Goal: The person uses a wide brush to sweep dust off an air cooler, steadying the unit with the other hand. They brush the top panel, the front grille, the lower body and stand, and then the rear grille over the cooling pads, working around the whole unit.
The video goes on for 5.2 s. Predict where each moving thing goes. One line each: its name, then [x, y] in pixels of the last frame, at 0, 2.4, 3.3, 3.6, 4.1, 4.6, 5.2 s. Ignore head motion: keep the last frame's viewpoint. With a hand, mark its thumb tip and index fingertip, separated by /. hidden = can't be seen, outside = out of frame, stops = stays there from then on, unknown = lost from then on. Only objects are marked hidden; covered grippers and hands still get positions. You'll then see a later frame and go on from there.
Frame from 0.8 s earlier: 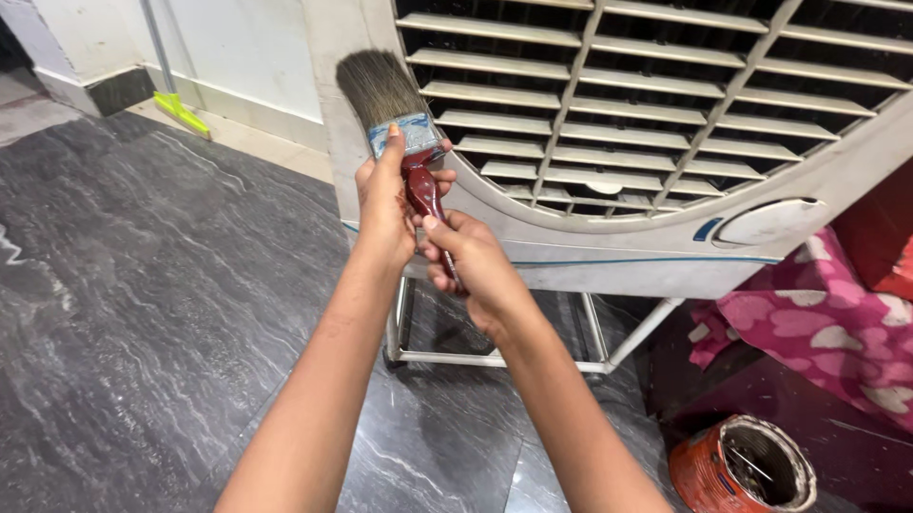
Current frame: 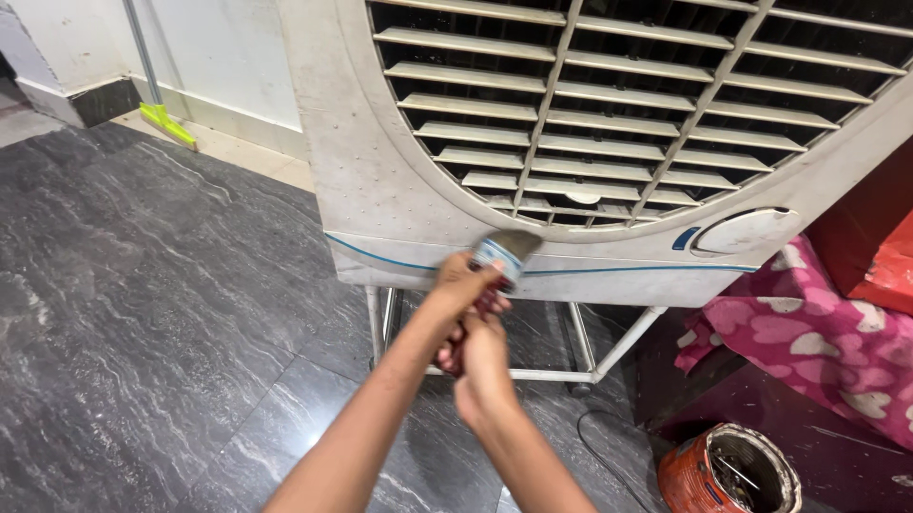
wide paintbrush with red handle: [495, 266] [541, 292] [621, 268] [494, 278] [555, 282] [713, 311] [443, 297]
left hand: [508, 254]/[503, 261] [453, 169]/[489, 124] [452, 164]/[483, 125] [440, 174]/[473, 134] [441, 174]/[471, 137] [441, 170]/[473, 134] [428, 194]/[466, 138]
right hand: [467, 308]/[460, 314] [540, 340]/[552, 305] [615, 319]/[633, 304] [496, 351]/[515, 308] [561, 327]/[550, 318] [715, 342]/[717, 342] [467, 335]/[454, 315]

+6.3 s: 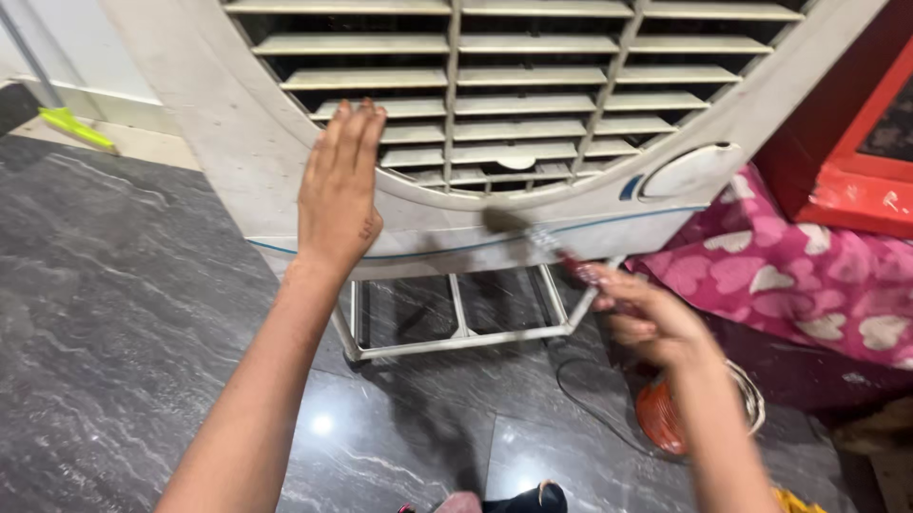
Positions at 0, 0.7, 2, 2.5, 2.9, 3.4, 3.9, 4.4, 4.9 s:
wide paintbrush with red handle: [551, 249] [404, 304] [582, 266] outside outside [558, 175] outside outside outside
left hand: [346, 184]/[376, 108] [365, 255]/[383, 172] [370, 251]/[388, 178] [369, 247]/[385, 175] [375, 239]/[386, 172] [380, 220]/[391, 175] [385, 209]/[395, 159] [374, 206]/[391, 158] [383, 209]/[392, 161]
right hand: [606, 283]/[588, 269] [419, 341]/[419, 318] [619, 297]/[605, 281] outside outside [612, 227]/[604, 173] outside outside outside

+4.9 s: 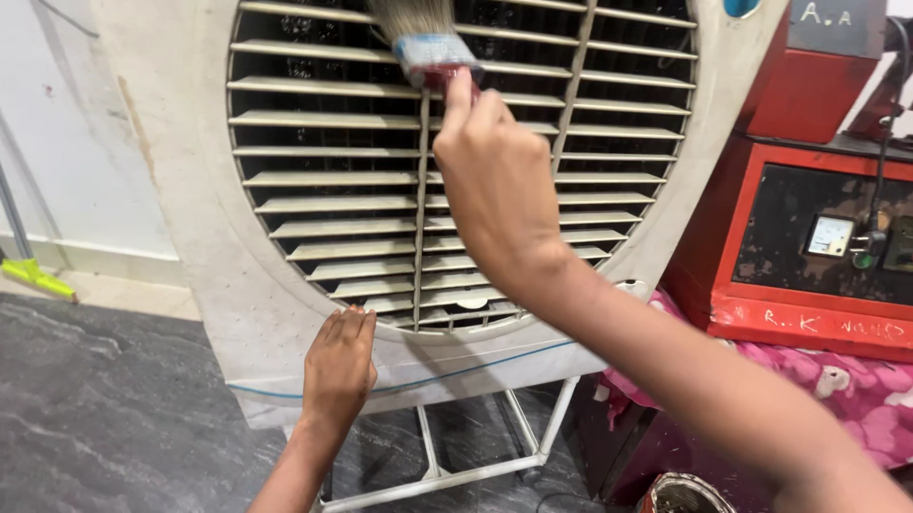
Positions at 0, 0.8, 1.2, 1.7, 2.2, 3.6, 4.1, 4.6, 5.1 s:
wide paintbrush with red handle: [435, 60] [529, 49] [418, 215] [433, 363] [424, 252] hidden hidden hidden [137, 36]
left hand: [360, 349]/[370, 308] [362, 343]/[373, 300] [320, 342]/[327, 288] [225, 274]/[177, 216] [241, 274]/[230, 232] [197, 155]/[195, 81] [185, 161]/[197, 112] [181, 143]/[184, 110] [173, 176]/[140, 61]
right hand: [489, 125]/[477, 63] [607, 169]/[596, 76] [482, 277]/[463, 228] [453, 372]/[454, 327] [441, 323]/[461, 274] [219, 104]/[225, 75] [151, 122]/[176, 91] [200, 146]/[230, 122] [170, 119]/[122, 75]

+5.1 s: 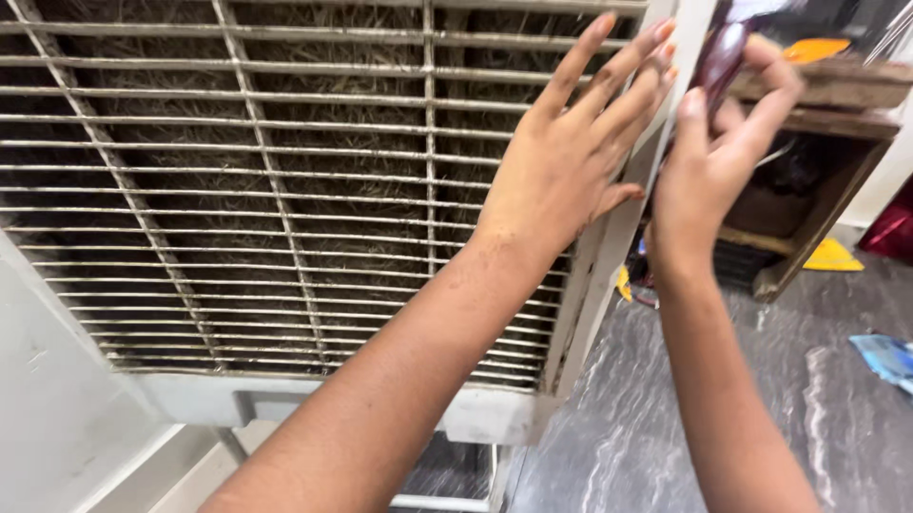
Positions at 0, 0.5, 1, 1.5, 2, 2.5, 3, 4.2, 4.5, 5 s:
wide paintbrush with red handle: [736, 26] outside [759, 12] [466, 237] [456, 74] [325, 346] [171, 203] [131, 213] [191, 372] [96, 150]
left hand: [626, 193]/[668, 61] [607, 180]/[658, 67] [370, 140]/[334, 10] [275, 164]/[224, 56] [267, 149]/[223, 73] [345, 349]/[360, 348] [197, 263]/[230, 231] [172, 246]/[95, 207] [217, 372]/[179, 342] [145, 191]/[68, 142]
right hand: [689, 109]/[748, 66] [684, 99]/[747, 58] [713, 26]/outside [520, 336]/[491, 269] [478, 130]/[472, 109] [353, 391]/[349, 346] [235, 310]/[238, 238] [211, 283]/[187, 287] [222, 411]/[199, 397] [144, 240]/[120, 226]

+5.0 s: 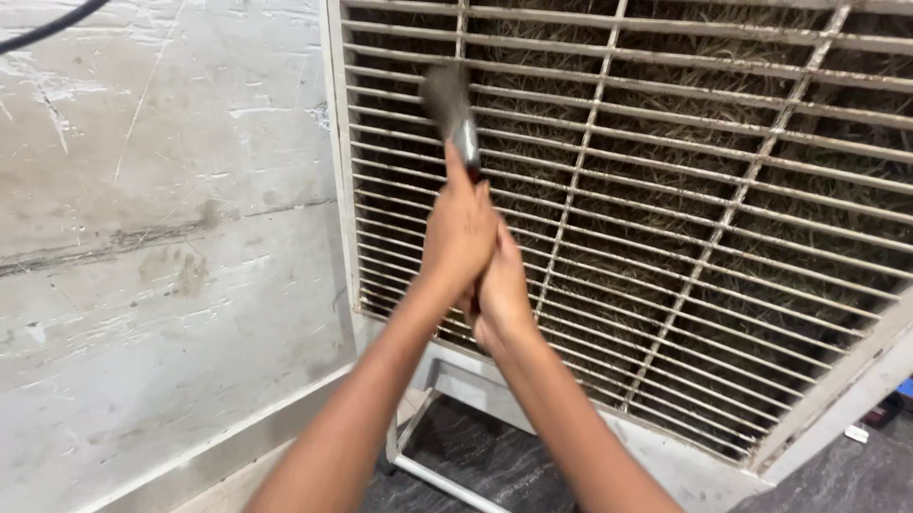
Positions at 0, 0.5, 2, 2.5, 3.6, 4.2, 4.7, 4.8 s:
wide paintbrush with red handle: [466, 150] [394, 362] [374, 412] [467, 236] [568, 266] [777, 106] [533, 330] [618, 200]
left hand: [484, 185]/[442, 141] [416, 371]/[387, 349] [292, 345]/[315, 330] [260, 331]/[250, 311] [461, 337]/[441, 300] [450, 373]/[433, 340] [457, 397]/[441, 364] [463, 393]/[447, 359]
right hand: [478, 221]/[458, 207] [419, 393]/[409, 371] [432, 457]/[410, 428] [506, 317]/[499, 277] [625, 311]/[604, 300] [731, 246]/[740, 189] [583, 390]/[567, 365] [656, 301]/[637, 274]

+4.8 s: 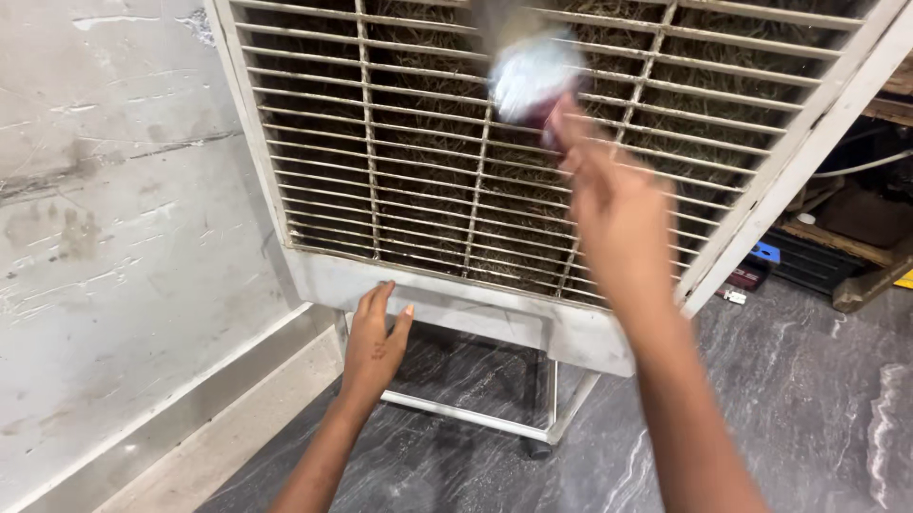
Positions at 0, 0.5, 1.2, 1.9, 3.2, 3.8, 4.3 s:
wide paintbrush with red handle: [538, 81] [515, 189] [532, 110] [502, 138] [502, 135] [500, 138] [497, 97]
left hand: [411, 303]/[391, 276] [466, 218]/[429, 163] [498, 131]/[488, 65] [501, 134]/[481, 71] [502, 128]/[482, 70] [502, 132]/[481, 72] [497, 89]/[465, 14]
right hand: [579, 178]/[561, 155] [536, 248]/[526, 216] [547, 175]/[545, 130] [737, 156]/[785, 37] outside [583, 61]/outside [501, 183]/[537, 86]

